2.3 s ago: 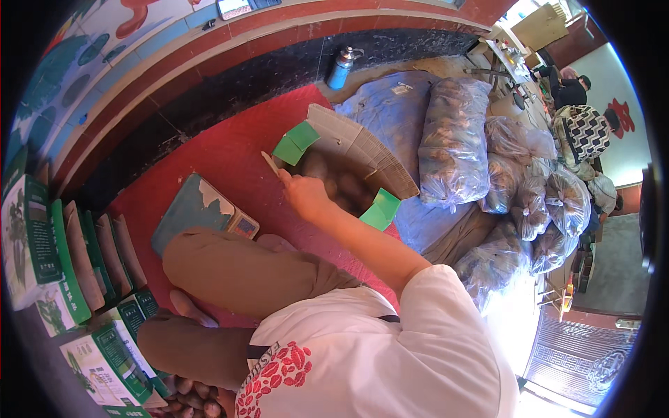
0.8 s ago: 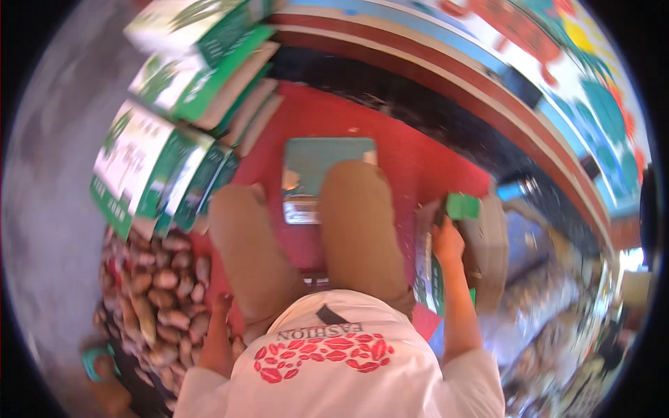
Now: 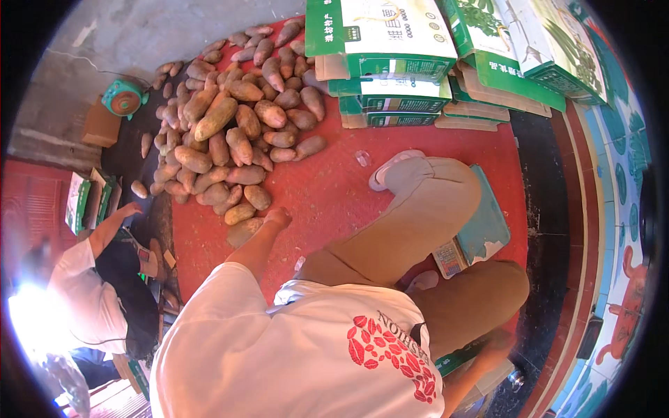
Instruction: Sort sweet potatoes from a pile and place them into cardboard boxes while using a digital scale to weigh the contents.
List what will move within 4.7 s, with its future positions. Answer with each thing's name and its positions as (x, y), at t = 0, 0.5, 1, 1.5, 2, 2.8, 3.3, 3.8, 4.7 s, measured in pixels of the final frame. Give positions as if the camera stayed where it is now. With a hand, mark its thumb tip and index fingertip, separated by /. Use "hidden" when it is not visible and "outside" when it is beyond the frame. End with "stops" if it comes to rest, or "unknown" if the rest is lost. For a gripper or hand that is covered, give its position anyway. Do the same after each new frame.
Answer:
green and white cardboard box: (382, 37) (382, 37) (382, 37) (390, 28) (381, 22) outside (552, 227) (524, 218) (515, 219)
left hand: (290, 215)/(288, 213) (286, 216)/(281, 212) (330, 76)/(324, 76) (346, 50)/(340, 55) (327, 39)/(331, 39) outside (547, 185)/(550, 181) (511, 220)/(517, 220) (490, 180)/(520, 182)
right hand: (497, 338)/(516, 337) (508, 324)/(520, 321) (559, 249)/(566, 243) (545, 223)/(550, 218) (543, 227)/(547, 223) (553, 231)/(554, 226) (581, 305)/(580, 291) (557, 265)/(565, 257) (535, 259)/(534, 251)

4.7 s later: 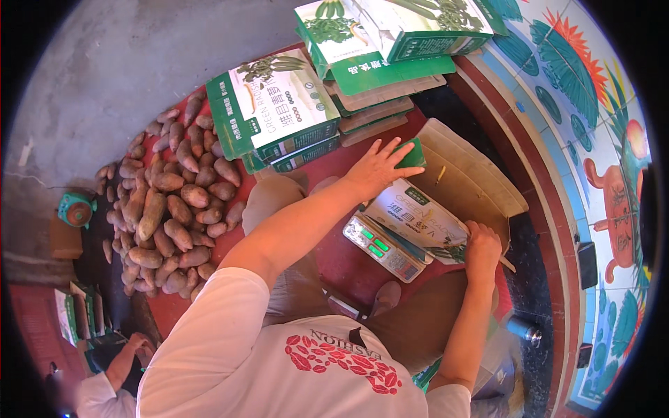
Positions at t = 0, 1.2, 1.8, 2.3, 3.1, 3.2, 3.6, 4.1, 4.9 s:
green and white cardboard box: (439, 204) (437, 202) (434, 205) (428, 202) (459, 205) (459, 202) (472, 200) (468, 204) (436, 204)
large brown sweet potato: (208, 311) (208, 311) (208, 311) (208, 311) (208, 311) (208, 311) (210, 313) (216, 318) (260, 253)
left hand: (394, 181)/(423, 169) (398, 175)/(400, 141) (282, 149)/(278, 132) (223, 284)/(218, 281) (232, 300)/(220, 292) (232, 300)/(223, 291) (231, 299)/(229, 296) (234, 302)/(231, 299) (262, 259)/(247, 249)
right hand: (475, 233)/(471, 226) (462, 223)/(466, 216) (469, 207)/(475, 208) (497, 205)/(499, 204) (527, 219)/(534, 216) (526, 219)/(533, 216) (524, 225)/(532, 220) (526, 231)/(532, 228) (470, 215)/(473, 209)

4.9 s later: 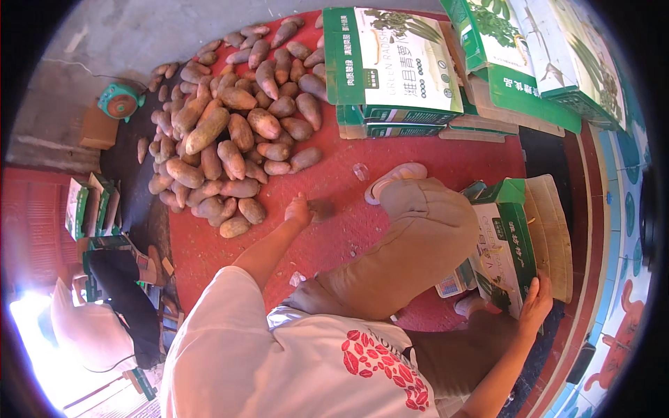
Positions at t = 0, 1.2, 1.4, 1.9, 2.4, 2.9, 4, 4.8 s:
green and white cardboard box: (512, 246) (521, 252) (521, 254) (524, 254) (521, 245) (509, 244) (525, 238) (520, 240)
large brown sweet potato: (318, 210) (505, 174) (565, 232) (531, 250) hidden hidden hidden hidden
oval brown sweet potato: (252, 210) (252, 210) (252, 210) (252, 210) (252, 210) (252, 210) (253, 211) (298, 221)
left hand: (314, 215)/(302, 198) (453, 168)/(453, 133) (516, 208)/(526, 174) (517, 237)/(523, 219) (518, 223)/(521, 217) (291, 201)/(287, 197) (267, 219)/(250, 204) (306, 238)/(298, 209)
right hand: (540, 277)/(542, 271) (517, 281)/(518, 281) (515, 281)/(514, 277) (517, 274)/(516, 272) (524, 270)/(524, 271) (528, 273)/(530, 271) (534, 276)/(539, 278) (532, 273)/(537, 275)

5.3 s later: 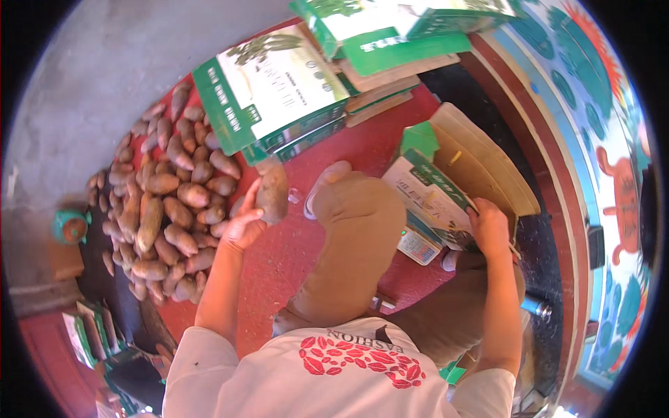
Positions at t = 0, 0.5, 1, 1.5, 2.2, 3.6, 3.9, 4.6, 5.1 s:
oval brown sweet potato: (272, 192) (488, 162) (467, 186) hidden hidden hidden hidden hidden hidden
yellowish sweet potato: (212, 296) (212, 296) (212, 296) (212, 296) (215, 296) (261, 261) (261, 212) (448, 143) (460, 168)
left hand: (264, 213)/(266, 180) (438, 163)/(435, 120) (443, 183)/(447, 159) (272, 215)/(271, 209) (236, 295)/(227, 291) (274, 258)/(264, 250) (275, 210)/(255, 196) (444, 142)/(418, 106) (457, 172)/(451, 144)
right hand: (475, 211)/(480, 207) (462, 224)/(461, 219) (466, 220)/(464, 215) (476, 209)/(475, 205) (485, 203)/(493, 199) (489, 198)/(495, 200) (483, 196)/(490, 199) (464, 206)/(468, 200) (462, 204)/(466, 203)

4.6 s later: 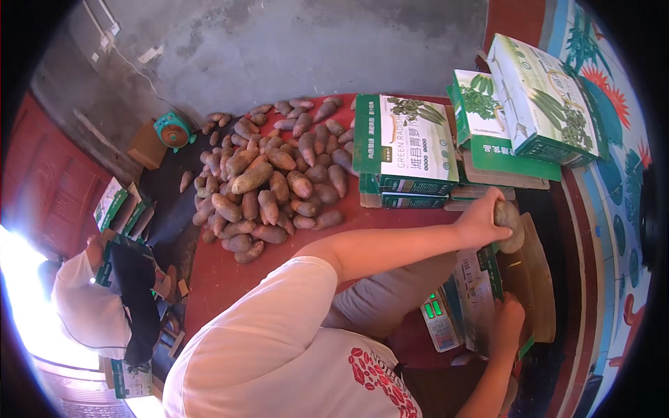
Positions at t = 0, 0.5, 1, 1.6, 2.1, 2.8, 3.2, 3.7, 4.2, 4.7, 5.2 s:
yellowish sweet potato: (508, 226) (518, 263) hidden hidden hidden hidden hidden hidden hidden hidden hidden
small brown sweet potato: (305, 208) (305, 208) (305, 208) (305, 208) (305, 208) (305, 208) (305, 208) (305, 208) (305, 208) (300, 216) (317, 222)
left hand: (507, 232)/(500, 199) (507, 268)/(512, 244) (497, 240)/(503, 224) (379, 224)/(376, 219) (332, 261)/(330, 257) (327, 260)/(325, 261) (326, 261)/(322, 259) (322, 256)/(318, 246) (311, 225)/(313, 208) (306, 225)/(309, 218) (321, 233)/(312, 220)
right hand: (500, 301)/(505, 297) (499, 298)/(502, 299) (502, 298)/(505, 298) (503, 298)/(507, 297) (504, 298)/(508, 294) (508, 298)/(510, 297) (509, 298)/(511, 295) (509, 301)/(512, 298) (514, 307)/(517, 305) (515, 311)/(518, 309) (511, 306)/(513, 302)

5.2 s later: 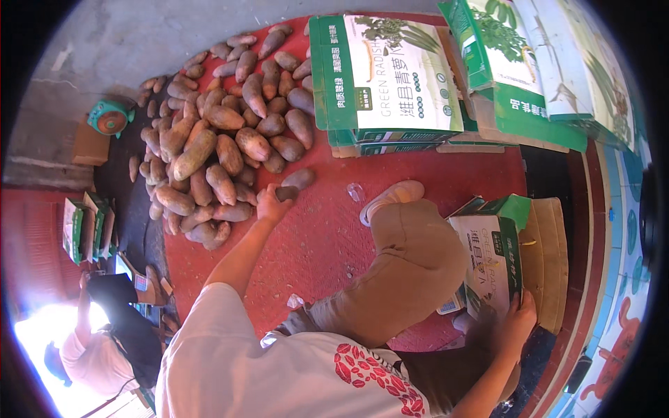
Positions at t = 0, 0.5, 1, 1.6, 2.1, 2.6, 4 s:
green and white cardboard box: (507, 261) (513, 269) (522, 281) (525, 285) (520, 273) (516, 260) (527, 267)
small brown sweet potato: (284, 193) (409, 162) (545, 257) hidden hidden hidden hidden
left hand: (293, 203)/(280, 187) (402, 170)/(393, 138) (526, 246)/(539, 219) (509, 227)/(519, 211) (293, 188)/(291, 183) (289, 199)/(286, 189) (308, 122)/(306, 108)
right hand: (522, 296)/(525, 291) (512, 296)/(511, 294) (500, 295)/(499, 290) (501, 295)/(501, 290) (511, 292)/(512, 286) (512, 301)/(514, 292) (507, 289)/(511, 284)

